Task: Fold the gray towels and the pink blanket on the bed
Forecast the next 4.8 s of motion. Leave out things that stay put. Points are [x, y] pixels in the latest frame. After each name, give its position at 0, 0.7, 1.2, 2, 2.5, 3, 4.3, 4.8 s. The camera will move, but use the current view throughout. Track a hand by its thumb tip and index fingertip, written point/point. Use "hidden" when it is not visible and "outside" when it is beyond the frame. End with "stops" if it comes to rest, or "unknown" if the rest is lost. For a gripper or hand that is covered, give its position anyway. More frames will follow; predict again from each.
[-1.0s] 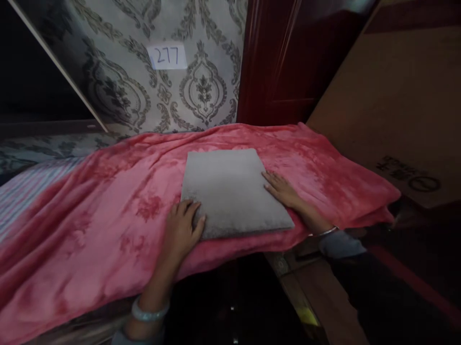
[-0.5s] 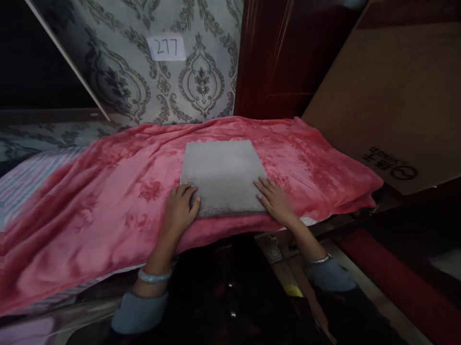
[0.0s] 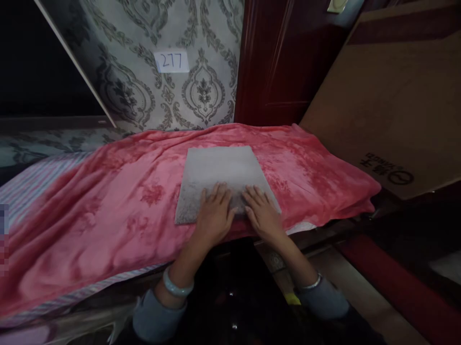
left hand: [230, 209]/[229, 193] [234, 213]/[235, 199] [227, 219]/[234, 211] [193, 225]/[201, 217] [193, 225]/[200, 217] [191, 217]/[198, 209] [201, 211]/[202, 198] [226, 222]/[229, 210]
right hand: [248, 207]/[241, 193] [254, 208]/[249, 195] [237, 202]/[230, 190] [211, 199]/[202, 195] [203, 184]/[193, 181] [201, 190]/[192, 181] [270, 193]/[268, 182] [271, 199]/[269, 187]

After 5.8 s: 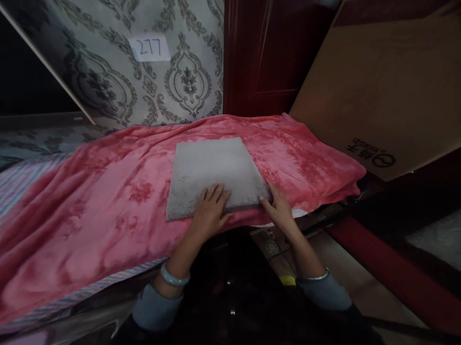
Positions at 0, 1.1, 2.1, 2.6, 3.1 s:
left hand: [230, 212]/[229, 191] [201, 203]/[208, 192] [193, 217]/[204, 208] [194, 222]/[199, 211] [164, 187]/[165, 186]
right hand: [259, 195]/[262, 180] [226, 195]/[228, 187] [248, 180]/[244, 179] [248, 183]/[245, 179] [243, 179]/[241, 177]

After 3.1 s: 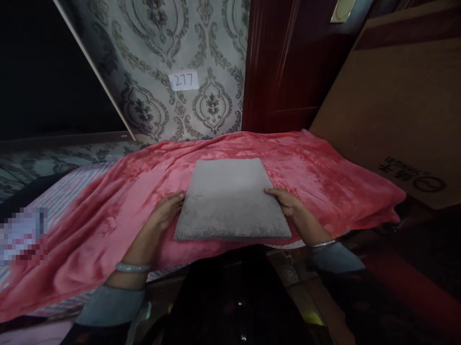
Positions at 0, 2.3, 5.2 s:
folded gray towel: [231, 197] [246, 207] hidden
left hand: [188, 196]/[188, 195] [200, 197]/[202, 191] outside

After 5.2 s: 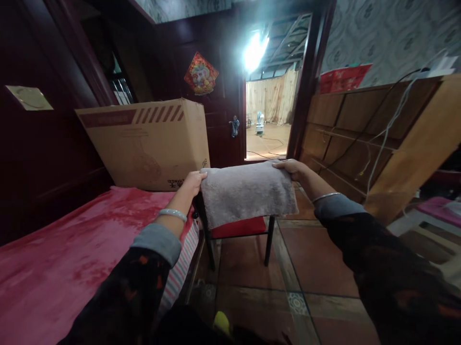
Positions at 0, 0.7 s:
right hand: [271, 166]/[270, 165] [270, 164]/[273, 156]

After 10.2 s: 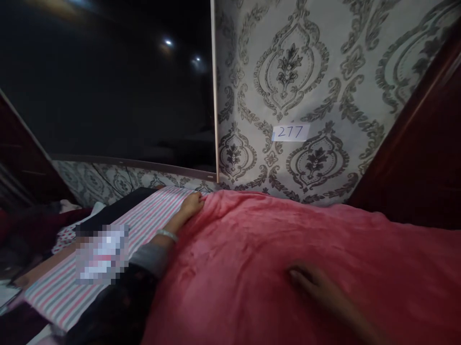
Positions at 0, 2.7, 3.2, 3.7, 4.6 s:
pink fleece blanket: [295, 264] hidden hidden [291, 279] [328, 336]
right hand: [290, 269]/[284, 275] [290, 265]/[282, 267] [290, 263]/[282, 262] [289, 266]/[283, 265] outside

